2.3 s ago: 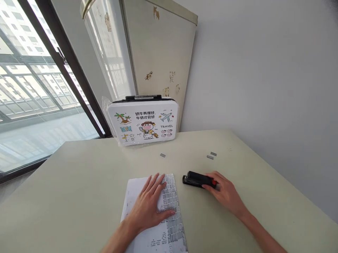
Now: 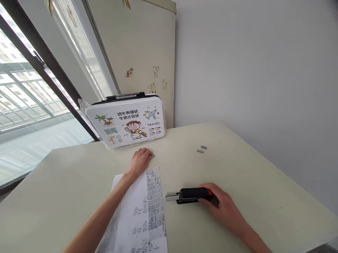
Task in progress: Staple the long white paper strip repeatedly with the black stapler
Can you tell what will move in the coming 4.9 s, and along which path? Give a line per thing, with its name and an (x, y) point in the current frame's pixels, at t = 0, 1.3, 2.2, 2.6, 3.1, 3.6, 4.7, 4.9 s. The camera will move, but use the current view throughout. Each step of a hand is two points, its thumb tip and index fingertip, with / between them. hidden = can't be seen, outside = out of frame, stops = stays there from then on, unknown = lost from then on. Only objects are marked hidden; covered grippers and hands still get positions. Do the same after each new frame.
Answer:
white printed paper: (136, 214) (136, 214) (136, 214) (136, 214) (134, 228) hidden (154, 225) (155, 226)
black stapler: (196, 195) (197, 196) (197, 198) (197, 198) (196, 206) (199, 218) (189, 223) (189, 223)
silver staple strip: (153, 155) (172, 197) hidden hidden hidden hidden hidden hidden
left hand: (153, 155)/(153, 156) (172, 198)/(174, 197) (187, 205)/(183, 195) (187, 204)/(182, 192) outside/(153, 250) unknown
right hand: (201, 198)/(199, 191) (202, 197)/(199, 191) (202, 198)/(198, 193) (202, 199)/(198, 194) (202, 207)/(197, 199) (206, 218)/(199, 208) (175, 202)/(172, 190) (175, 202)/(172, 190)

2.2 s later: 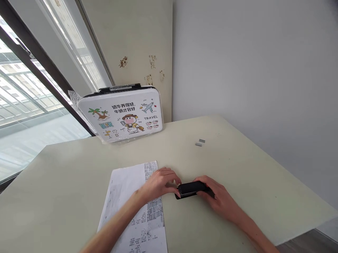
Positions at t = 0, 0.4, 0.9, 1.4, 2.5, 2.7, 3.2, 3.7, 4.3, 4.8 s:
white printed paper: (133, 209) (133, 209) (132, 220) hidden (154, 214) (155, 215) (157, 214) (158, 213) (154, 214) (149, 217)
black stapler: (194, 190) (194, 189) (194, 196) (197, 206) (189, 211) (189, 211) (187, 212) (187, 213) (190, 211) (207, 194)
left hand: (184, 197)/(180, 187) (184, 196)/(179, 184) outside/(151, 240) unknown
right hand: (199, 190)/(195, 185) (199, 190)/(195, 186) (199, 198)/(194, 191) (202, 208)/(196, 199) (172, 194)/(170, 183) (172, 194)/(170, 183) (170, 197)/(170, 184) (173, 196)/(169, 185) (183, 199)/(175, 187) (213, 198)/(211, 191)

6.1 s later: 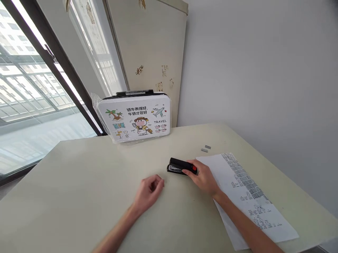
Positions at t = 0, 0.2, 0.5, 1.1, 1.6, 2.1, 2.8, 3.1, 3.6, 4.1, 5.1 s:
black stapler: (182, 167) (177, 168) (176, 169) (177, 169) (168, 182) (176, 171) (167, 163) (156, 154) stops
silver staple strip: hidden hidden hidden hidden (146, 179) (146, 179) (146, 179) (147, 178) (155, 186) (158, 189) (213, 152)
left hand: (164, 180)/(162, 189) (151, 169)/(150, 180) (145, 167)/(145, 178) (140, 165)/(146, 164) (144, 169)/(153, 168) (147, 170)/(149, 164) (144, 171)/(149, 167) (141, 169)/(150, 167) (145, 168)/(160, 170) (149, 170)/(166, 172) (145, 170)/(141, 184)
right hand: (184, 169)/(184, 165) (179, 168)/(178, 165) (187, 162)/(180, 165) (179, 172)/(178, 167) (175, 188)/(163, 187) (184, 176)/(178, 169) (168, 163)/(168, 158) (158, 154)/(157, 149) (157, 181)/(156, 184) (158, 188)/(156, 187) (242, 165)/(239, 160)

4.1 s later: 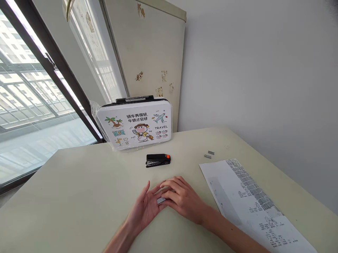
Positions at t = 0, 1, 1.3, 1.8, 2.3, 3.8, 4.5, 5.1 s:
white printed paper: (248, 205) (248, 205) (248, 205) (248, 205) (241, 202) (166, 217) stops
silver staple strip: (161, 200) (218, 158) (218, 158) (218, 158) (218, 158) hidden (176, 171) (176, 169)
silver staple strip: (211, 153) (211, 153) (211, 153) (211, 153) (211, 153) hidden (172, 168) (172, 168)
silver staple strip: (208, 156) (208, 156) (208, 156) (208, 156) (208, 156) hidden (168, 167) (168, 167)
left hand: (152, 181)/(170, 183) (148, 180)/(143, 196) (130, 183)/(117, 194) (135, 188)/(124, 197) (135, 189)/(125, 199) (145, 207)/(148, 187) (143, 207)/(147, 190) (143, 207)/(147, 190)
right hand: (162, 201)/(159, 200) (250, 173)/(246, 166) (253, 179)/(247, 169) (251, 182)/(245, 169) (247, 186)/(242, 170) (189, 161)/(185, 155) (177, 157)/(172, 156) (174, 173)/(174, 164)

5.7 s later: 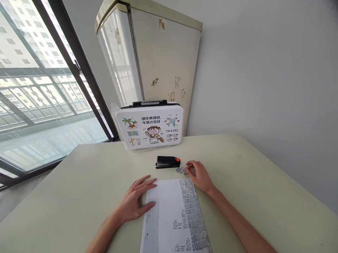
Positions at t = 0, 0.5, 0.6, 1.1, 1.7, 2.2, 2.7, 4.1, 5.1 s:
white printed paper: (173, 219) (173, 219) (173, 219) (173, 219) (173, 219) (173, 219) (162, 223) (157, 220) (157, 220)
black stapler: (168, 162) (168, 162) (168, 162) (168, 162) (168, 162) (193, 184) (221, 203) (221, 205) (221, 206)
silver staple strip: (178, 169) (178, 169) (178, 169) (178, 169) (178, 169) (178, 169) (178, 169) (178, 169) (187, 195)
left hand: (153, 203)/(158, 187) (145, 183)/(147, 181) (144, 182)/(146, 183) (146, 182)/(147, 183) (165, 162)/(163, 156) (191, 186)/(189, 176) (162, 218)/(167, 193) (188, 199)/(186, 190) (186, 197)/(189, 194)
right hand: (185, 168)/(187, 167) (213, 166)/(210, 168) (211, 167)/(209, 168) (212, 166)/(216, 176) (210, 167)/(220, 178) (198, 190)/(193, 178) (225, 208)/(217, 199) (225, 208)/(222, 201) (226, 208)/(222, 201)

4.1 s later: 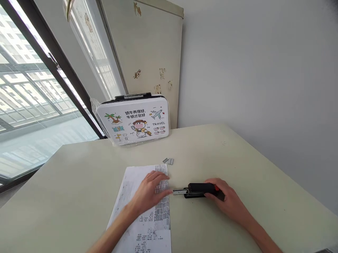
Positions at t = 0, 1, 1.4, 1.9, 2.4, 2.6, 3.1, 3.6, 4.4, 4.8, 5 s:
white printed paper: (142, 211) (142, 211) (142, 211) (142, 211) (142, 211) (142, 211) (142, 214) (145, 226) (162, 216) (165, 213) (166, 212)
black stapler: (204, 190) (204, 191) (203, 190) (204, 190) (202, 193) (203, 193) (203, 195) (204, 200) (204, 210) (199, 212) (199, 212)
silver staple strip: (165, 160) (170, 185) (178, 191) (180, 191) hidden hidden hidden hidden hidden hidden hidden
left hand: (171, 188)/(170, 180) (169, 186)/(173, 183) (178, 192)/(180, 190) (180, 195)/(180, 189) (192, 198)/(187, 191) (193, 196)/(186, 189) outside/(153, 231) outside outside/(195, 226) (191, 252)/(199, 223) (192, 252)/(199, 223)
right hand: (206, 192)/(204, 186) (206, 192)/(204, 186) (206, 191)/(205, 186) (206, 192)/(205, 186) (206, 193)/(203, 188) (206, 193)/(203, 188) (207, 197)/(203, 189) (208, 203)/(204, 195) (193, 188)/(188, 183) (185, 192)/(180, 184) (184, 194)/(180, 184)

